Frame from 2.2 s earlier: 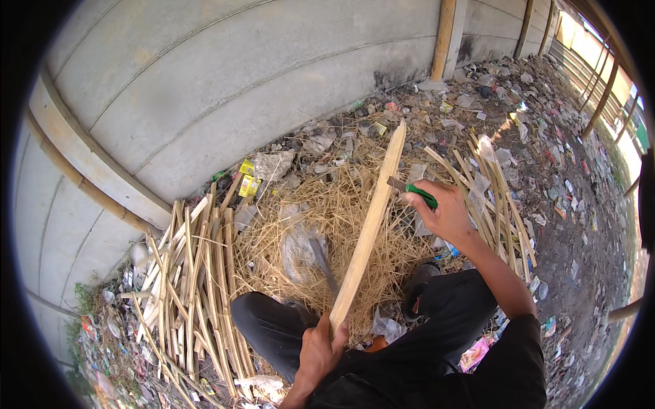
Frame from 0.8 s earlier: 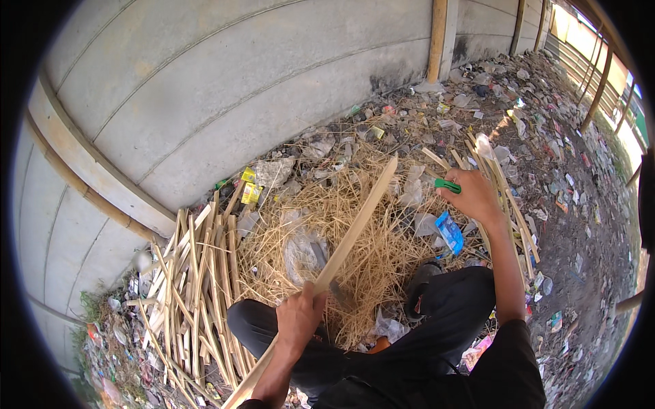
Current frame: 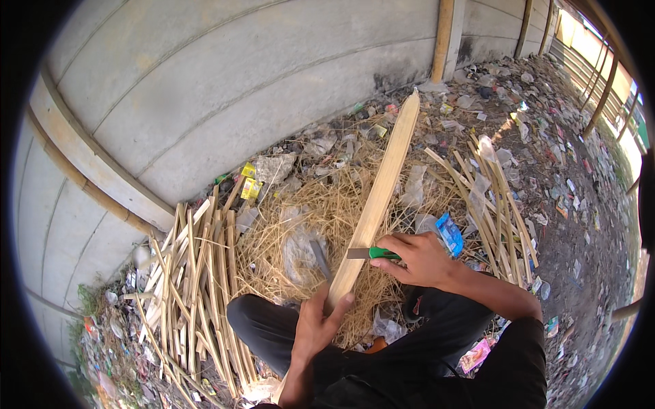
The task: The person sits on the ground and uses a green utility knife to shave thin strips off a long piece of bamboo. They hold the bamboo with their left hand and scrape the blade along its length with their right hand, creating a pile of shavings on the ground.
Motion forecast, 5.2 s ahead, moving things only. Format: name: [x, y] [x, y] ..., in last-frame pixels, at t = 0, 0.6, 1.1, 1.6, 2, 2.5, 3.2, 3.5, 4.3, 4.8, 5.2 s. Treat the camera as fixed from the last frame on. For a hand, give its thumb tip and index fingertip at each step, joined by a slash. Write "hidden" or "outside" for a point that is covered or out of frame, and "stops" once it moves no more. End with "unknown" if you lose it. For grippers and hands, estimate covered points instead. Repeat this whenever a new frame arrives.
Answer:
long pointed bamboo strip: [361, 241] [364, 223] [365, 219] [363, 216] [356, 212] [356, 212] [358, 212] [368, 228] [358, 214] stops
green utility knife: [380, 254] [375, 255] [373, 256] [375, 258] [374, 259] [372, 259] [375, 258] [409, 214] [369, 263] [370, 260] [369, 255]
left hand: [351, 296]/[338, 299] [352, 287]/[344, 288] [352, 287]/[348, 283] [349, 288]/[347, 281] [347, 284]/[341, 287] [346, 286]/[336, 292] [347, 291]/[336, 295] [346, 306]/[339, 296] [343, 292]/[343, 287] [341, 294]/[342, 290] [338, 296]/[339, 295]
right hand: [374, 264]/[382, 249] [369, 267]/[376, 251] [369, 266]/[378, 249] [370, 270]/[380, 253] [367, 270]/[378, 254] [364, 271]/[377, 258] [371, 258]/[386, 246] [398, 219]/[409, 212] [361, 274]/[374, 261] [363, 270]/[375, 257] [361, 264]/[375, 251]

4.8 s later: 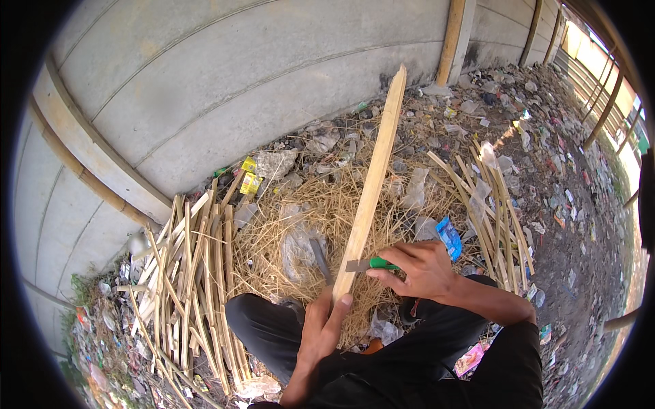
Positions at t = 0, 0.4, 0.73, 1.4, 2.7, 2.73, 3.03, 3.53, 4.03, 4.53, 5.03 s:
long pointed bamboo strip: [364, 217] [360, 216] [383, 255] [369, 216] [363, 222] [364, 223] [372, 246] [346, 251] [389, 220] [392, 233] [377, 254]
green utility knife: [378, 263] [376, 258] [475, 154] [372, 276] [378, 246] [383, 238] [414, 185] [455, 162] [386, 276] [387, 281] [416, 233]
left hand: [346, 296]/[345, 292] [343, 298]/[342, 296] [348, 326]/[350, 324] [344, 302]/[346, 314] [337, 311]/[341, 317] [337, 312]/[341, 317] [337, 331]/[339, 335] [323, 331]/[319, 336] [349, 315]/[347, 305] [354, 316]/[348, 310] [341, 330]/[337, 327]
right hand: [370, 273]/[382, 260] [369, 266]/[383, 254] [452, 158]/[457, 163] [364, 288]/[376, 274] [374, 247]/[388, 236] [379, 236]/[393, 227] [408, 185]/[418, 181] [446, 162]/[450, 163] [380, 289]/[389, 272] [384, 289]/[393, 275] [410, 240]/[418, 227]

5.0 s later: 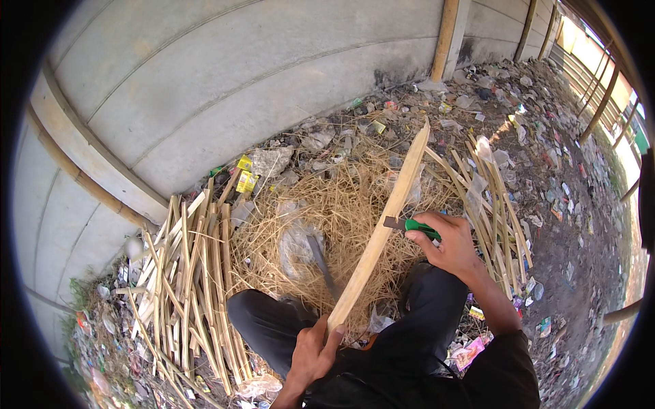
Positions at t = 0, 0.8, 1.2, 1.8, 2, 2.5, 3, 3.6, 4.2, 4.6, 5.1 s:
long pointed bamboo strip: [375, 248] [364, 240] [374, 240] [374, 279] [350, 264] [355, 225] [394, 217] [393, 186] [407, 189] stops
green utility knife: [413, 226] [379, 269] [379, 280] [469, 174] [440, 198] [413, 218] [436, 194] [438, 207] [379, 278] stops
left hand: [341, 326]/[336, 323] [342, 312]/[329, 314] [351, 311]/[334, 311] [343, 345]/[326, 348] [332, 326]/[312, 334] [325, 298]/[327, 298] [339, 309]/[337, 280] [336, 320]/[336, 319] [362, 303]/[344, 303] [361, 306]/[343, 305] [360, 308]/[343, 305]
right hand: [408, 234]/[415, 220] [374, 279]/[380, 264] [373, 288]/[381, 274] [456, 177]/[459, 177] [433, 202]/[437, 192] [403, 225]/[401, 217] [408, 193]/[412, 209] [434, 215]/[428, 209] [373, 289]/[383, 271] stops

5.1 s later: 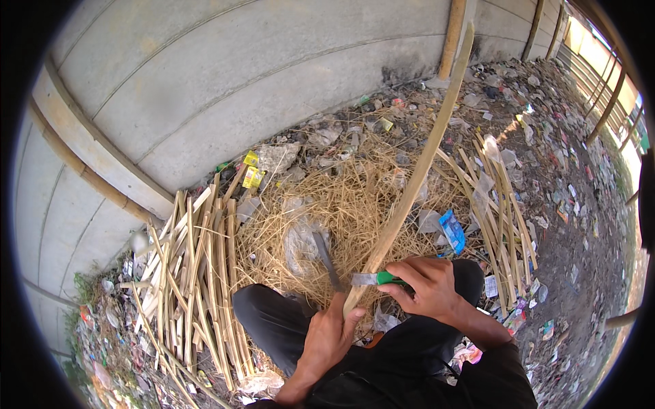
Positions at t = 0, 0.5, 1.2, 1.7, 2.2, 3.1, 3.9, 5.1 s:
long pointed bamboo strip: [413, 188] [413, 189] [416, 212] [373, 253] [345, 188] [409, 185] [390, 207] [413, 212]
green utility knife: [384, 277] [395, 263] [435, 220] [474, 138] [388, 261] [385, 273] [399, 253] [454, 189]
left hand: [364, 306]/[348, 303] [361, 313]/[344, 309] [345, 333]/[328, 332] [302, 364]/[295, 351] [321, 307]/[325, 309] [360, 310]/[351, 300] [334, 331]/[336, 343] [341, 345]/[346, 359]
right hand: [378, 288]/[389, 271] [398, 258]/[409, 245] [429, 223]/[439, 212] [467, 135]/[470, 136] [384, 268]/[392, 252] [381, 281]/[391, 265] [397, 257]/[405, 243] [443, 198]/[449, 192]

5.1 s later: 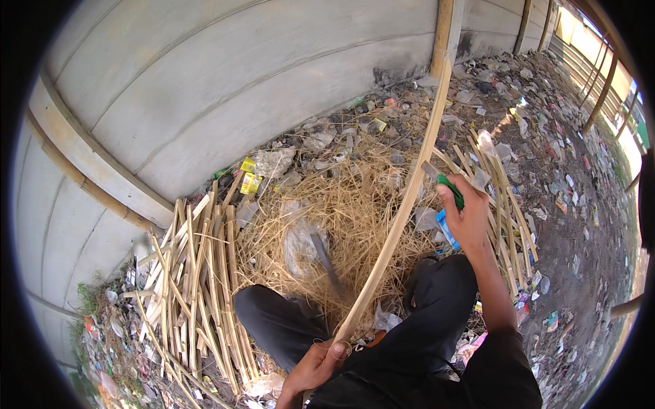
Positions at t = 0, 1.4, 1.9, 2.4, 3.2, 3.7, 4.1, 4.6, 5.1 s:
long pointed bamboo strip: [406, 209] [390, 190] [396, 208] [361, 214] [396, 220] [397, 214] [389, 216] [384, 212] [382, 212]
green utility knife: [445, 184] [369, 275] [428, 188] [409, 214] [415, 221] [410, 228] [403, 243] [368, 282] [363, 282]
left hand: [339, 342]/[345, 356] [343, 308]/[345, 310] [333, 333]/[334, 338] [299, 320]/[331, 332] [170, 293]/[160, 278] [283, 299]/[272, 272] [359, 316]/[357, 305] [369, 307]/[362, 287] [358, 288]/[357, 295]
right hand: [434, 194]/[441, 187] [367, 282]/[375, 269] [415, 203]/[424, 198] [394, 219]/[393, 211] [393, 231]/[390, 243] [386, 237]/[379, 246] [389, 251]/[391, 241] [365, 295]/[379, 277] [362, 293]/[377, 282]

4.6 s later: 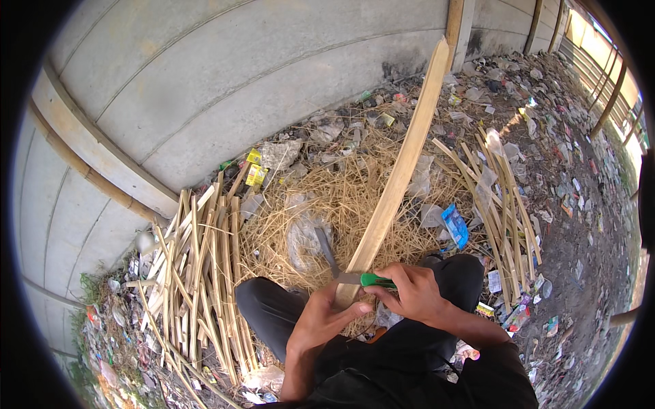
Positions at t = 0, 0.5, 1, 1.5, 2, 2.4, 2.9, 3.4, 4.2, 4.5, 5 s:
long pointed bamboo strip: [388, 209] [386, 209] [391, 209] [395, 210] [389, 228] [390, 249] [342, 238] [379, 211] [385, 209] [389, 208] [388, 241]
green utility knife: [369, 279] [365, 279] [374, 271] [372, 274] [401, 230] [442, 177] [440, 188] [368, 278] [370, 277] [375, 270] [446, 184]
left hand: [370, 305]/[363, 284] [360, 285]/[359, 291] [356, 283]/[358, 292] [353, 287]/[355, 297] [341, 310]/[344, 321] [335, 328]/[337, 341] [311, 317]/[317, 328] [360, 297]/[350, 282] [352, 290]/[349, 281] [348, 292]/[345, 280] [330, 326]/[332, 318]
right hand: [366, 292]/[381, 274] [363, 290]/[378, 279] [371, 281]/[384, 268] [371, 283]/[384, 270] [396, 239]/[411, 231] [435, 181]/[448, 179] [436, 190]/[442, 185] [365, 290]/[372, 270] [366, 285]/[376, 267] [370, 280]/[381, 263] [439, 188]/[446, 181]

